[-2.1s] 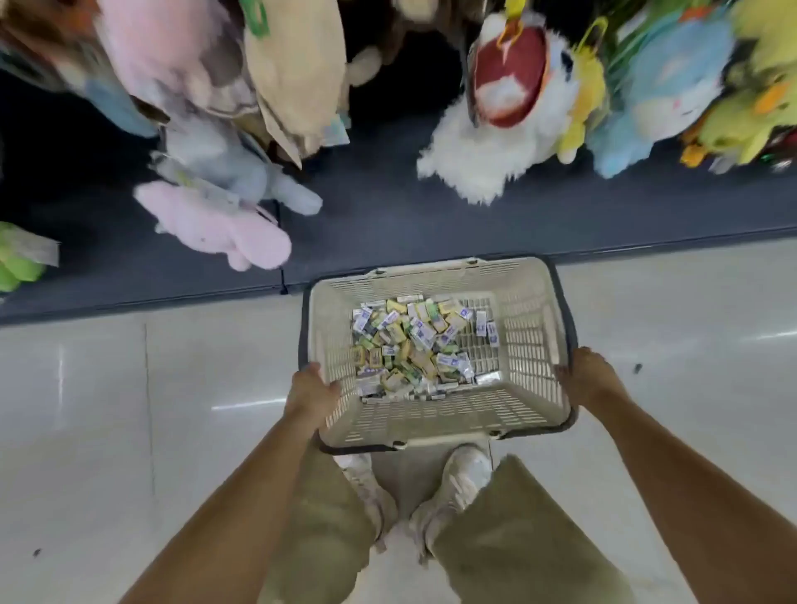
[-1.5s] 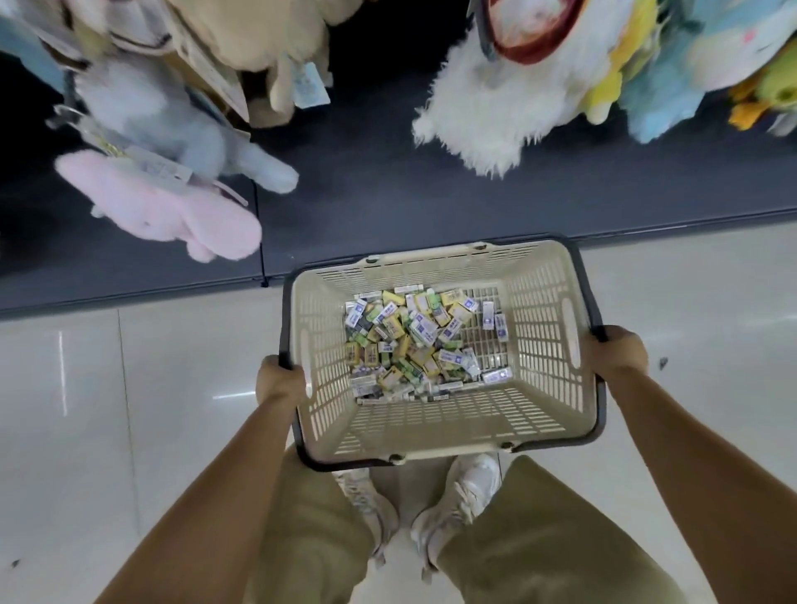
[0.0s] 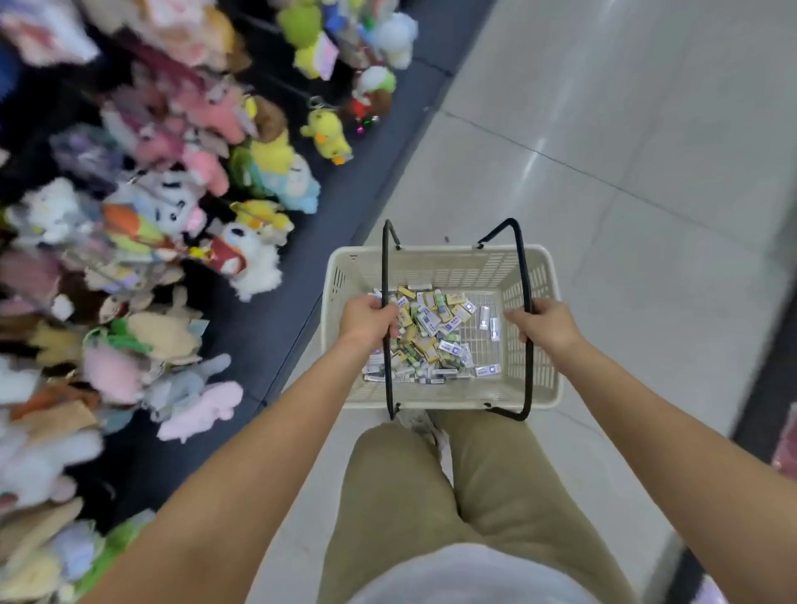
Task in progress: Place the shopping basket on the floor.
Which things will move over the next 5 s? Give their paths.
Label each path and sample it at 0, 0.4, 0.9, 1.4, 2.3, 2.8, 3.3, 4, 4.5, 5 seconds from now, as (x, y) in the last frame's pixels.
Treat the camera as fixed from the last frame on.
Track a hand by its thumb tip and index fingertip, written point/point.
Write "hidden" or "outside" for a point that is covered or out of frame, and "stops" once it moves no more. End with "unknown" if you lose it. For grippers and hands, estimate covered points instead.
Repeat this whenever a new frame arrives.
beige shopping basket with black handles: (441, 328) (540, 258) (684, 98) outside outside outside outside outside outside outside
left hand: (396, 304)/(396, 311) (519, 196)/(518, 196) (681, 13)/(690, 1) outside outside outside outside outside outside outside
right hand: (511, 308)/(520, 318) (632, 239)/(643, 250) outside outside outside outside outside outside outside outside

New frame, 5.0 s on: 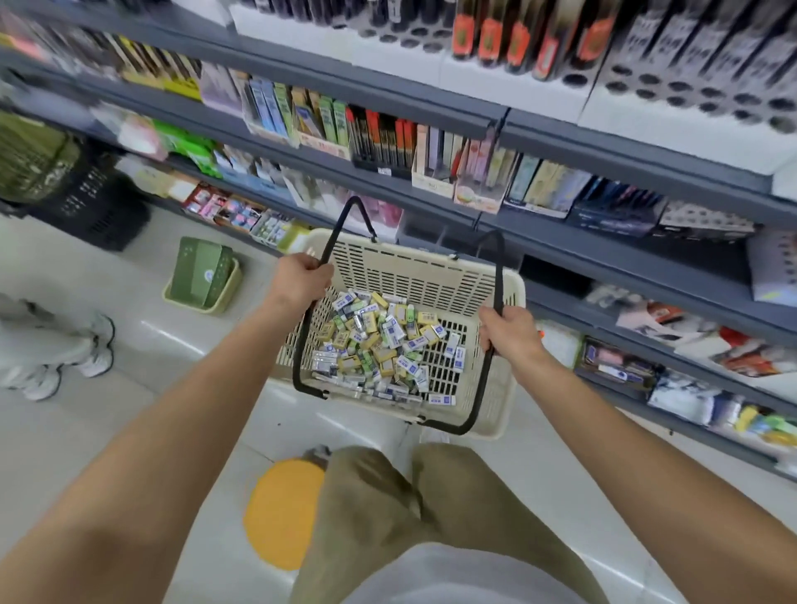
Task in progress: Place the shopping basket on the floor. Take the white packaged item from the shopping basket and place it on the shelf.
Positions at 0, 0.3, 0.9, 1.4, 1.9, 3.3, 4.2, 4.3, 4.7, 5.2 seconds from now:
beige shopping basket with black handles: (398, 334) (378, 308) (376, 317) (383, 327) (393, 340) stops
bunch of white and blue packaged erasers: hidden hidden hidden hidden hidden (351, 312) (368, 314) (381, 306) stops
left hand: (327, 266)/(326, 276) (320, 251)/(317, 257) (329, 279)/(328, 281) (306, 287)/(308, 273) (334, 318)/(338, 307) (352, 317)/(352, 307) (373, 321)/(372, 315) (381, 314)/(378, 316) (387, 307)/(390, 307) (385, 302)/(390, 299)
right hand: (480, 308)/(478, 328) (445, 301)/(443, 317) (432, 327)/(429, 337) (439, 357)/(458, 361) (401, 356)/(416, 349) (393, 332)/(397, 324) (385, 325)/(390, 316) (381, 318)/(387, 308) (379, 314)/(384, 307) (388, 308)/(388, 303)

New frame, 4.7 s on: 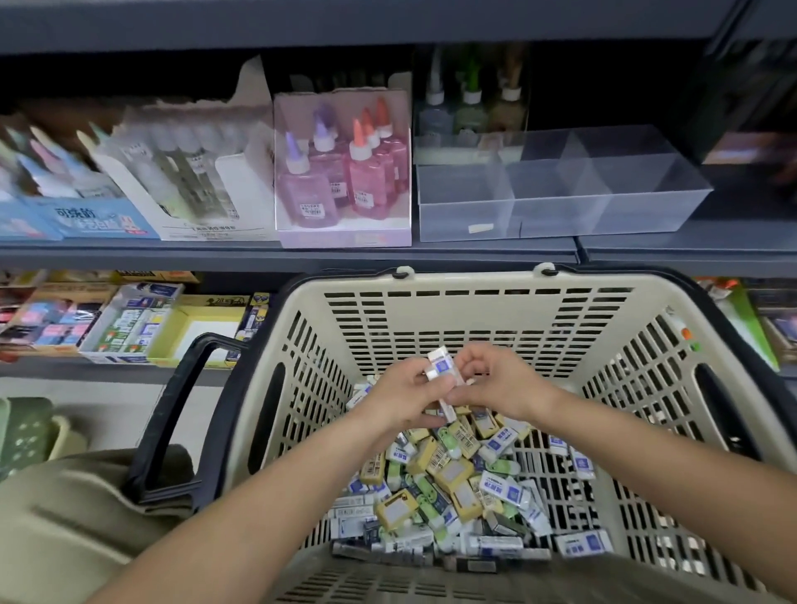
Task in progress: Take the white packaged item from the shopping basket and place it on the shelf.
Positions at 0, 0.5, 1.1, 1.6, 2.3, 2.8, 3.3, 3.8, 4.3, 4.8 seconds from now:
bunch of white and blue packaged erasers: (440, 366) (443, 367) (428, 403) (424, 401) (416, 389) (410, 359) (391, 271) (368, 223) (379, 223) (376, 235)
white and blue packaged eraser: hidden hidden hidden hidden (496, 445) (461, 376) (453, 274) (434, 209) (424, 223) (421, 216)
white and blue packaged eraser: hidden hidden hidden hidden hidden hidden (418, 264) (391, 219) (404, 216) (411, 239)
left hand: (455, 374)/(456, 372) (448, 364)/(451, 353) (445, 406)/(440, 389) (452, 407)/(447, 395) (442, 393)/(424, 376) (442, 368)/(428, 350) (417, 272)/(406, 252) (393, 224)/(377, 213) (405, 221)/(392, 210) (401, 228)/(405, 224)
right hand: (442, 401)/(448, 378) (460, 374)/(453, 364) (503, 497)/(511, 480) (458, 438)/(452, 416) (506, 453)/(494, 428) (457, 402)/(474, 394) (454, 261)/(451, 254) (434, 191)/(434, 190) (427, 216)/(420, 204) (427, 214)/(424, 220)

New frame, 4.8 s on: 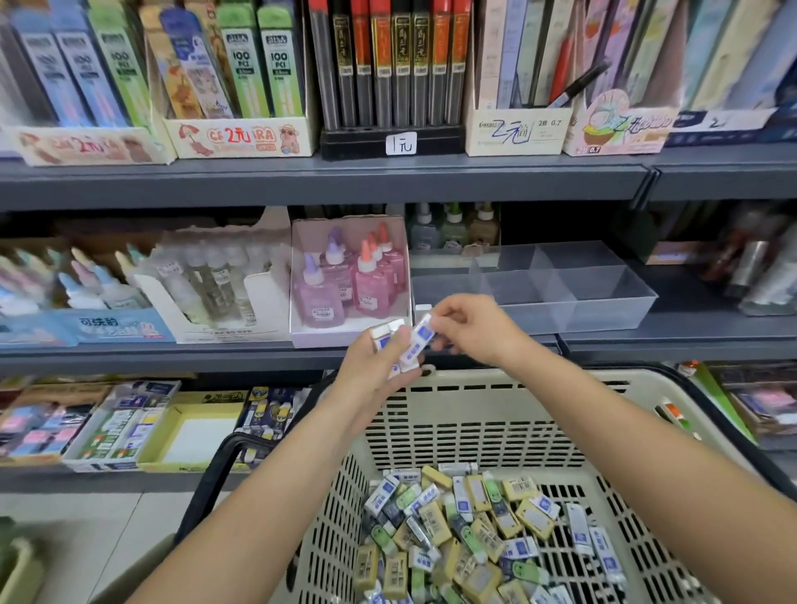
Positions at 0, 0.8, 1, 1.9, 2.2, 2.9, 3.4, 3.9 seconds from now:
bunch of white and blue packaged erasers: (387, 339) (377, 337) (380, 337) (363, 333) (372, 315) (404, 312) (424, 299) hidden
white and blue packaged eraser: (417, 341) (424, 303) hidden hidden hidden hidden hidden hidden
white and blue packaged eraser: hidden (396, 335) (409, 335) (434, 278) (422, 300) hidden hidden hidden
left hand: (408, 332)/(412, 329) (393, 342)/(398, 327) (404, 341)/(408, 322) (370, 322)/(374, 317) (379, 315)/(386, 306) (389, 319)/(406, 312) (400, 344)/(396, 334) (418, 397)/(422, 385)
right hand: (429, 319)/(428, 325) (424, 291)/(420, 296) (409, 304)/(413, 312) (439, 269)/(432, 263) (424, 290)/(419, 291) (408, 281)/(408, 286) (425, 284)/(421, 288) (469, 343)/(459, 345)

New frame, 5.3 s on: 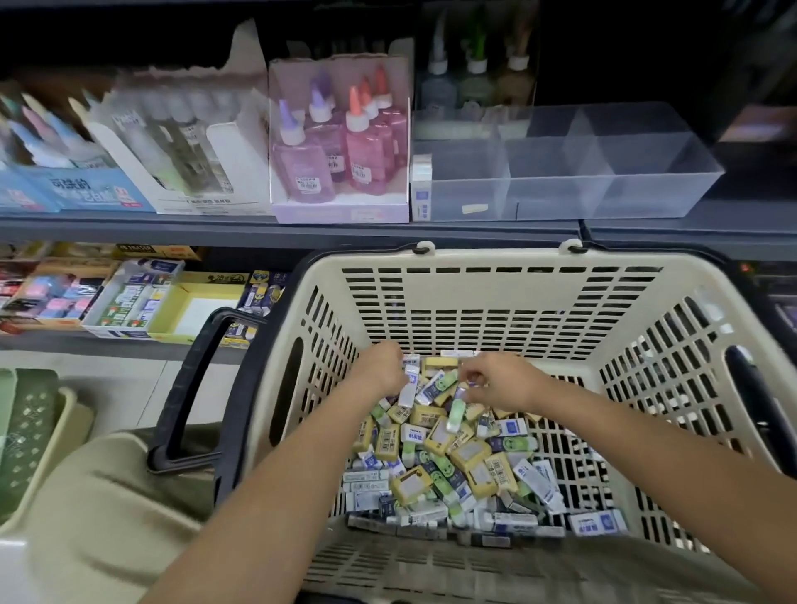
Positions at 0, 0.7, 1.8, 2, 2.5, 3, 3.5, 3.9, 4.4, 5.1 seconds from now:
bunch of white and blue packaged erasers: (410, 370) (411, 374) (428, 372) (430, 376) (422, 377) (416, 375) (412, 374) (411, 373) (451, 371) (458, 381)
left hand: (404, 377)/(400, 366) (419, 378)/(418, 373) (447, 368)/(448, 368) (450, 373)/(448, 369) (443, 374)/(442, 373) (434, 370)/(433, 367) (424, 371)/(426, 368) (424, 370)/(423, 364) (482, 372)/(476, 370) (483, 393)/(470, 370)
right hand: (458, 394)/(460, 380) (455, 406)/(440, 382) (497, 400)/(511, 409) (496, 403)/(504, 407) (480, 369)/(466, 372) (488, 376)/(484, 384) (463, 385)/(449, 394) (474, 378)/(469, 368) (486, 358)/(474, 374) (533, 502)/(542, 472)

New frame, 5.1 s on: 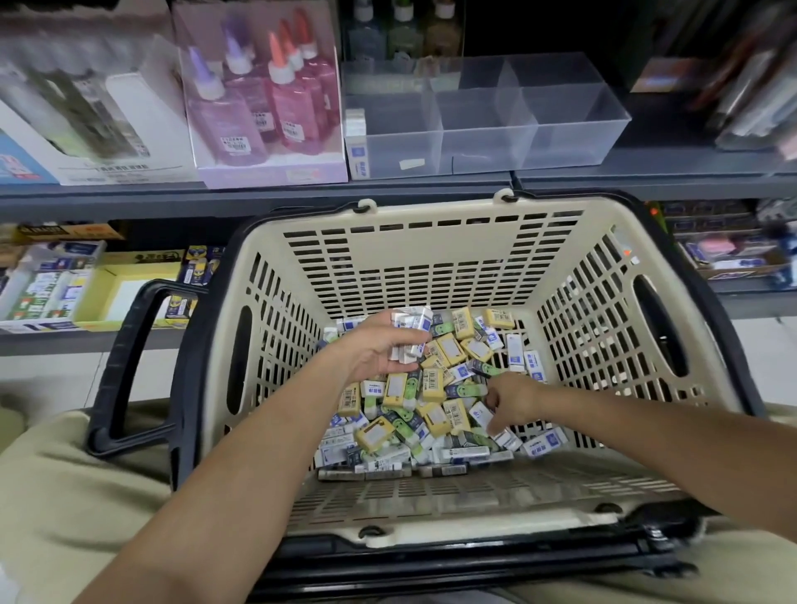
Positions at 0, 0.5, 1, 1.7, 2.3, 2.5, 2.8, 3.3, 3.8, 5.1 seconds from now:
bunch of white and blue packaged erasers: (410, 334) (410, 352) (413, 297) (386, 261) (324, 153) (305, 136) (304, 143) (307, 141) (322, 145) (326, 148)
white and blue packaged eraser: (483, 416) (440, 341) (412, 309) (419, 253) (400, 128) (396, 73) (360, 95) (352, 106) (352, 106) hidden
white and blue packaged eraser: hidden hidden hidden hidden (341, 141) (319, 124) (319, 135) (323, 132) (381, 96) hidden
left hand: (433, 342)/(420, 323) (437, 316)/(442, 334) (422, 287)/(431, 293) (408, 255)/(403, 247) (342, 139)/(328, 127) (329, 129)/(311, 116) (323, 138)/(310, 124) (329, 135)/(316, 122) (334, 126)/(334, 129) (342, 130)/(342, 136)
right hand: (484, 433)/(491, 407) (446, 359)/(428, 336) (420, 302)/(434, 270) (434, 230)/(436, 230) (418, 115)/(415, 109) (407, 70)/(402, 66) (369, 87)/(366, 83) (367, 92)/(356, 100) (389, 73)/(386, 69) (353, 97)/(348, 97)

